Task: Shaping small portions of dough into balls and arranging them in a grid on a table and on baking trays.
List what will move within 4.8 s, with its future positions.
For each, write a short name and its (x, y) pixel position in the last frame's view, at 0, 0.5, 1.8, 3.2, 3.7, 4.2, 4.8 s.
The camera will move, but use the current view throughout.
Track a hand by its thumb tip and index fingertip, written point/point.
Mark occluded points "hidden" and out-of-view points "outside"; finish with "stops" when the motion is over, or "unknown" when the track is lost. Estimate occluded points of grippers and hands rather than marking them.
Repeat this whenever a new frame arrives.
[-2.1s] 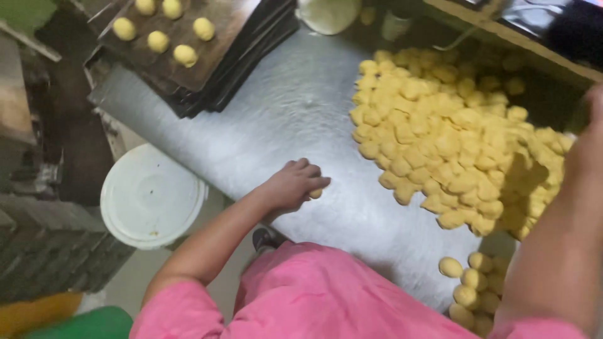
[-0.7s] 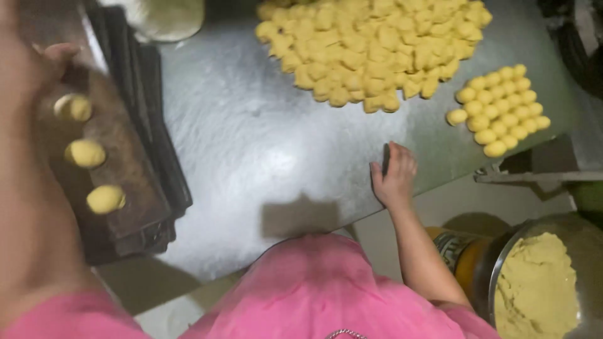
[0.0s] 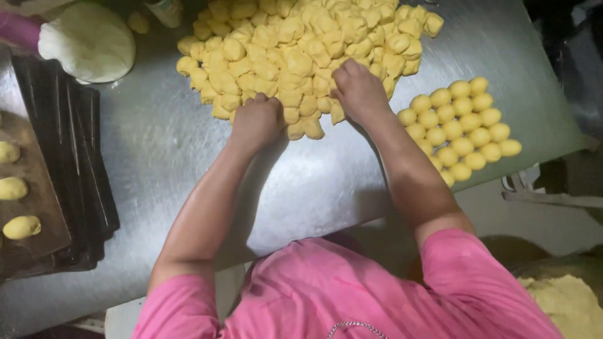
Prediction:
yellow dough ball: (339, 92) (348, 189) (326, 220) (326, 213) (329, 206) (317, 197) (304, 185)
yellow dough ball: hidden (354, 37) (205, 266) (196, 263) (199, 256) (199, 241) (193, 216)
left hand: (284, 127)/(276, 117) (359, 54)/(362, 43) (220, 257)/(216, 255) (212, 249)/(209, 251) (208, 247)/(210, 248) (205, 233)/(204, 226) (202, 208)/(201, 211)
right hand: (332, 101)/(334, 79) (338, 198)/(342, 183) (301, 214)/(310, 212) (306, 211)/(307, 209) (308, 202)/(310, 202) (290, 191)/(305, 198) (280, 180)/(297, 187)

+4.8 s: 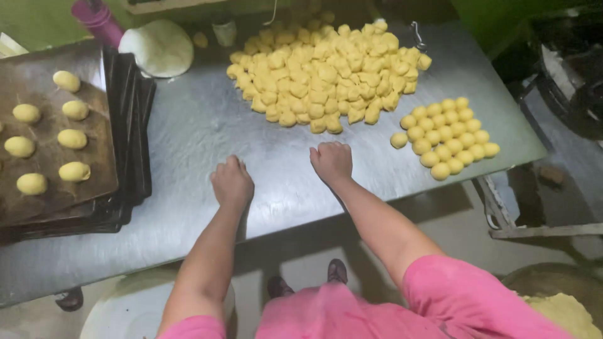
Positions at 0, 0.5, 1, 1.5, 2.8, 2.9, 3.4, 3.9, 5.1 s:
yellow dough ball: (331, 159) (331, 172) (335, 158) (341, 170) (342, 149) (336, 147) (328, 154) (307, 175) (307, 175)
yellow dough ball: (231, 178) (241, 183) (236, 175) (248, 185) (240, 166) (249, 158) (276, 169) (291, 175) (291, 175)
left hand: (242, 170)/(239, 175) (249, 173)/(244, 170) (242, 162)/(239, 167) (257, 173)/(253, 176) (254, 159)/(248, 163) (262, 150)/(256, 153) (276, 172)/(279, 167) (254, 188)/(259, 180) (280, 201)/(273, 202)
right hand: (311, 153)/(324, 162) (311, 165)/(322, 169) (306, 153)/(324, 157) (317, 162)/(331, 167) (318, 143)/(331, 149) (312, 140)/(325, 147) (318, 162)/(322, 152) (340, 137)/(348, 124) (358, 184)/(367, 180)

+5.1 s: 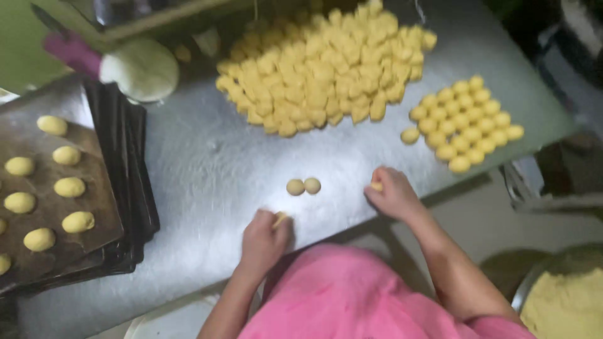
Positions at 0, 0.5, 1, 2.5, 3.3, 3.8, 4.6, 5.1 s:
yellow dough ball: (279, 220) (255, 234) (235, 214) (240, 228) (227, 205) (225, 201) (222, 214) (225, 219)
yellow dough ball: (377, 186) (364, 163) (373, 178) (371, 177) (353, 151) (355, 146) (371, 165) (367, 172)
left hand: (288, 221)/(280, 222) (257, 219)/(251, 226) (254, 198)/(244, 201) (246, 210)/(243, 212) (238, 188)/(237, 198) (236, 182)/(234, 194) (237, 196)/(235, 206) (246, 200)/(242, 211)
right hand: (368, 188)/(376, 182) (346, 171)/(355, 167) (350, 178)/(359, 177) (355, 165)/(356, 170) (335, 145)/(344, 151) (331, 146)/(345, 148) (347, 155)/(361, 167) (344, 164)/(357, 173)

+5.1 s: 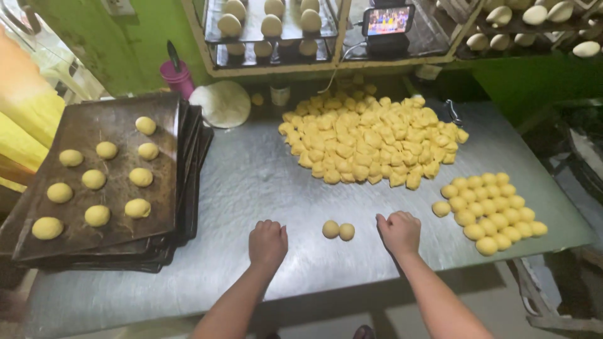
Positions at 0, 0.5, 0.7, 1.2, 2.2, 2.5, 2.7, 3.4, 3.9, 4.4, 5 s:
yellow dough ball: (347, 231) (347, 231) (347, 231) (347, 231) (116, 115) (127, 119) (114, 120) stops
yellow dough ball: (331, 229) (331, 229) (331, 229) (331, 229) (80, 127) (114, 122) (107, 124) (83, 130) stops
yellow dough ball: (268, 239) (267, 227) (277, 214) (309, 235) hidden hidden hidden (78, 108) (85, 110) stops
yellow dough ball: (399, 230) (398, 222) (385, 210) (368, 231) (204, 139) (154, 111) (121, 93) (118, 103) stops
yellow dough ball: hidden hidden hidden hidden hidden hidden hidden hidden hidden (276, 124) (271, 235)
yellow dough ball: hidden hidden hidden hidden hidden hidden hidden hidden (278, 130) (378, 240) (363, 227)
left hand: (284, 229)/(278, 239) (282, 221)/(277, 226) (289, 207)/(285, 214) (314, 233)/(318, 223) (94, 136)/(82, 123) (118, 126)/(110, 117) (109, 122)/(108, 119) (84, 116)/(73, 107) (261, 109)/(260, 94) (276, 131)/(266, 118) (286, 234)/(283, 232)
right hand: (379, 217)/(390, 229) (377, 216)/(388, 220) (366, 202)/(376, 208) (366, 232)/(362, 222) (119, 119)/(115, 108) (124, 127)/(105, 111) (123, 101)/(120, 98) (118, 97)/(104, 76) (281, 122)/(282, 129) (372, 236)/(367, 235) (347, 224)/(353, 224)

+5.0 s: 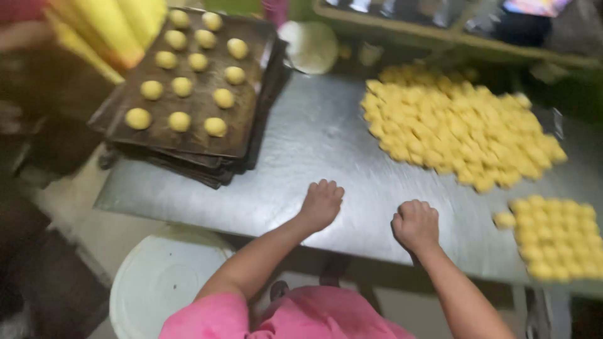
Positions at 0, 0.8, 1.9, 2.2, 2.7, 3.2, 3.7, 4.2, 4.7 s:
yellow dough ball: (323, 200) (321, 196) (313, 209) (314, 194) (315, 191) (318, 190) (324, 173) (323, 188) (325, 168)
yellow dough ball: (416, 221) (441, 214) (428, 229) (429, 205) (435, 204) (426, 214) (429, 197) (420, 211) (426, 193)
left hand: (338, 204)/(335, 200) (340, 197)/(331, 197) (330, 201)/(324, 201) (331, 194)/(325, 194) (334, 187)/(325, 191) (329, 191)/(324, 196) (336, 174)/(331, 178) (333, 183)/(329, 176) (337, 164)/(334, 167)
right hand: (400, 213)/(406, 216) (421, 207)/(428, 214) (414, 213)/(419, 218) (413, 199)/(417, 205) (420, 196)/(424, 201) (407, 207)/(411, 213) (412, 185)/(415, 201) (406, 195)/(410, 207) (403, 181)/(415, 193)

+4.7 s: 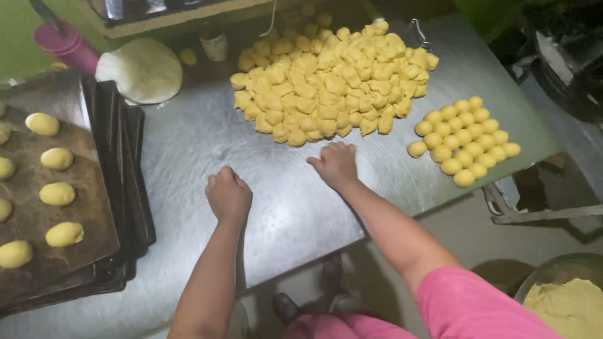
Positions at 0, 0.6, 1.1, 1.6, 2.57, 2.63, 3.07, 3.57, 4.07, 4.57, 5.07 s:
yellow dough ball: (228, 191) (236, 190) (232, 202) (254, 188) (238, 218) (189, 197) (116, 144) (42, 89) stops
yellow dough ball: (335, 161) (323, 168) (331, 161) (318, 177) (341, 172) (328, 169) (328, 165) (327, 170) (338, 183) (324, 162) (324, 162)
yellow dough piece: hidden hidden hidden hidden hidden hidden hidden hidden (245, 87) (245, 202) (238, 221)
left hand: (236, 182)/(234, 186) (243, 176)/(236, 173) (240, 188)/(233, 185) (261, 172)/(254, 169) (242, 221)/(242, 203) (193, 203)/(190, 196) (71, 85)/(41, 74) outside (249, 79)/(248, 69) (245, 204)/(235, 202) (256, 208)/(247, 210)
right hand: (309, 162)/(327, 166) (311, 161)/(319, 164) (314, 155)/(327, 156) (309, 167)/(314, 170) (320, 168)/(323, 165) (318, 174)/(323, 163) (316, 171)/(321, 154) (315, 175)/(319, 155) (327, 184)/(335, 173) (325, 143)/(328, 125) (363, 87)/(363, 99)

